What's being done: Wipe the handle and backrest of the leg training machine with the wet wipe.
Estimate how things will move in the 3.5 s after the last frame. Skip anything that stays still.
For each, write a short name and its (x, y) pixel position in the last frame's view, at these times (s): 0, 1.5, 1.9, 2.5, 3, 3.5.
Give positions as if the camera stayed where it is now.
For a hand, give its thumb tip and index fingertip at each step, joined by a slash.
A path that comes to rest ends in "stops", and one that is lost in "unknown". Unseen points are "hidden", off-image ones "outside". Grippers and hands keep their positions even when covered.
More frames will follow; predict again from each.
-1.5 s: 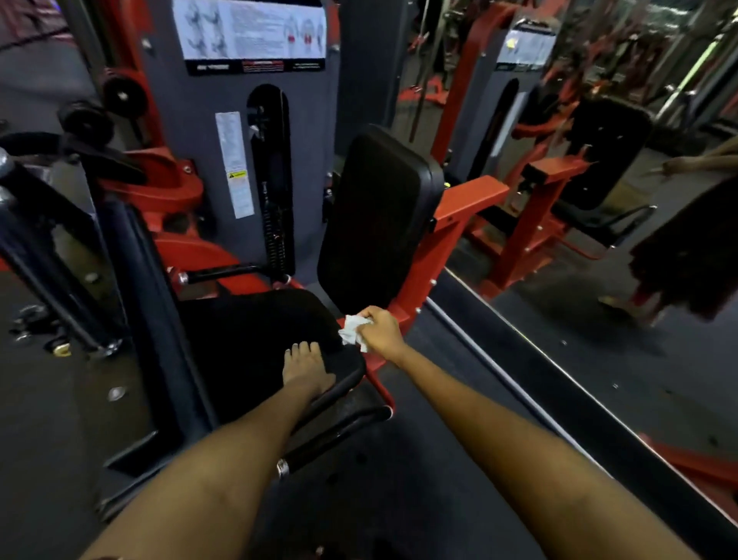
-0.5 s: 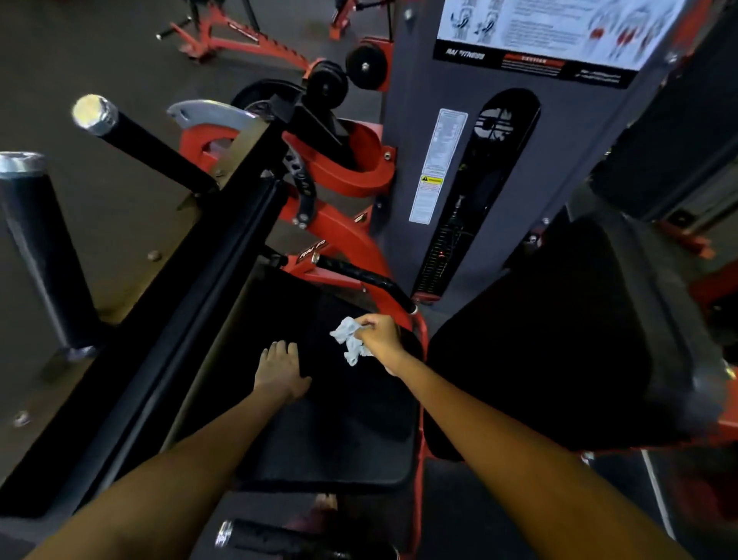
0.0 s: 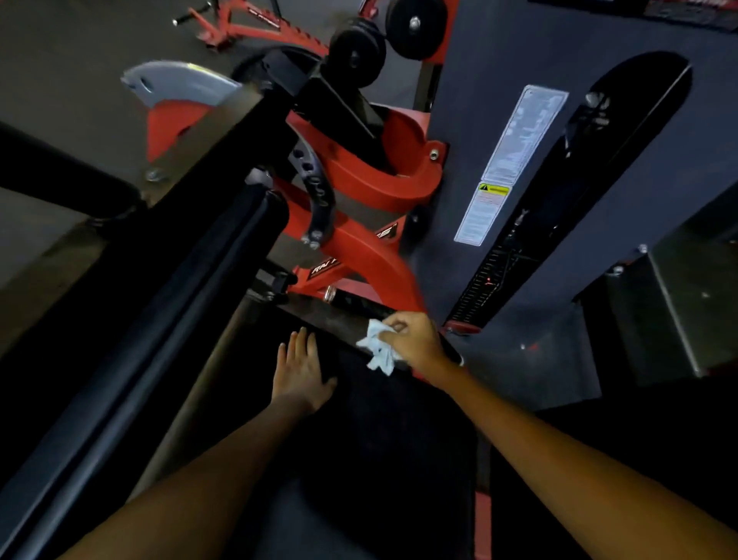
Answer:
white wet wipe: (379, 345) (358, 306) (343, 299) (367, 304) (351, 300) (367, 303)
right hand: (384, 332)/(384, 332) (372, 319)/(363, 315) (345, 303)/(340, 301) (374, 309)/(364, 306) (360, 305)/(352, 296) (374, 308)/(366, 298)

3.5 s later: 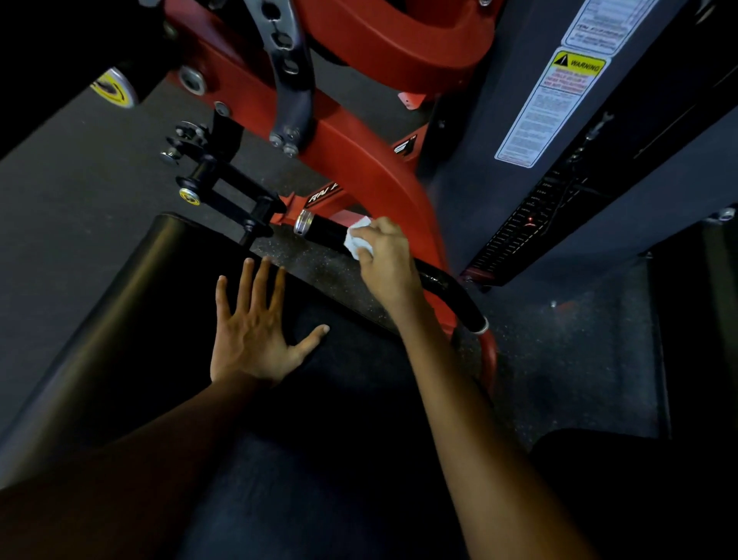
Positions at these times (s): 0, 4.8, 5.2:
left hand: (325, 321)/(275, 270) (359, 381)/(327, 320) (359, 382)/(327, 320)

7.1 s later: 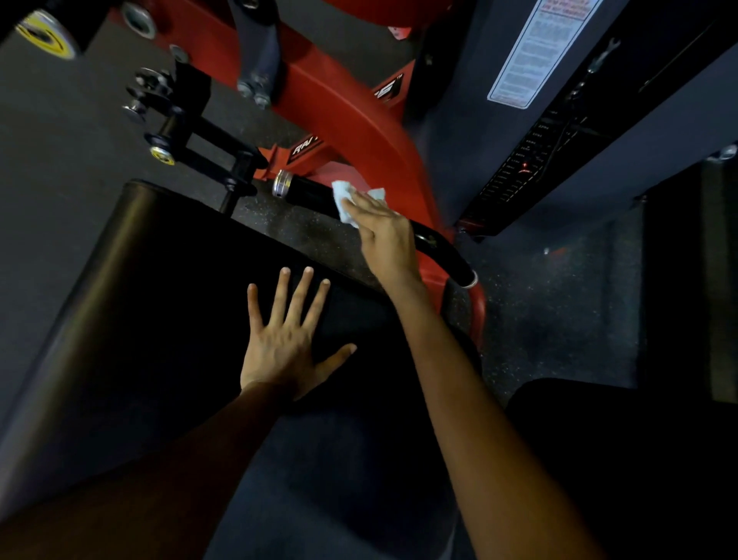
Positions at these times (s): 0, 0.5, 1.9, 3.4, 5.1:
white wet wipe: (347, 201) (413, 225) (311, 191) (260, 188) (284, 184)
right hand: (375, 226)/(357, 206) (414, 238)/(407, 225) (327, 199)/(323, 195) (263, 190)/(272, 186) (317, 211)/(301, 195)

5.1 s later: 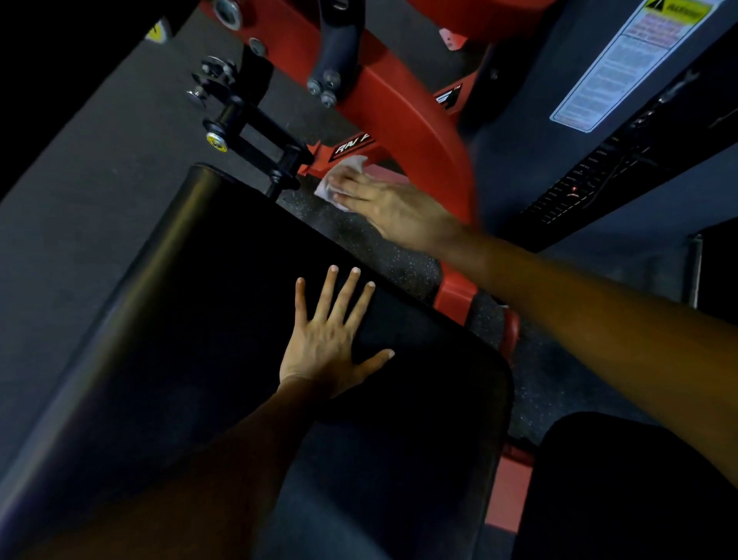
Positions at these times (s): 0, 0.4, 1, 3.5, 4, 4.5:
white wet wipe: (338, 182) (349, 187) (370, 196) (379, 192) (391, 197) (401, 202)

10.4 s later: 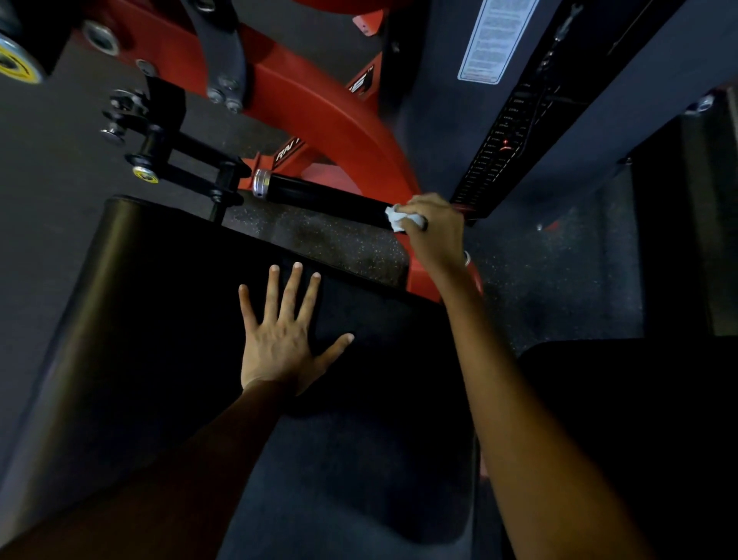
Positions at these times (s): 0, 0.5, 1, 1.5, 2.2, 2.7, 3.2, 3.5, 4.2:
white wet wipe: hidden hidden (402, 243) (354, 437) outside outside outside outside outside
left hand: (349, 332)/(307, 273) (349, 331)/(309, 267) (351, 335)/(311, 270) (294, 459)/(269, 402) outside outside outside outside outside

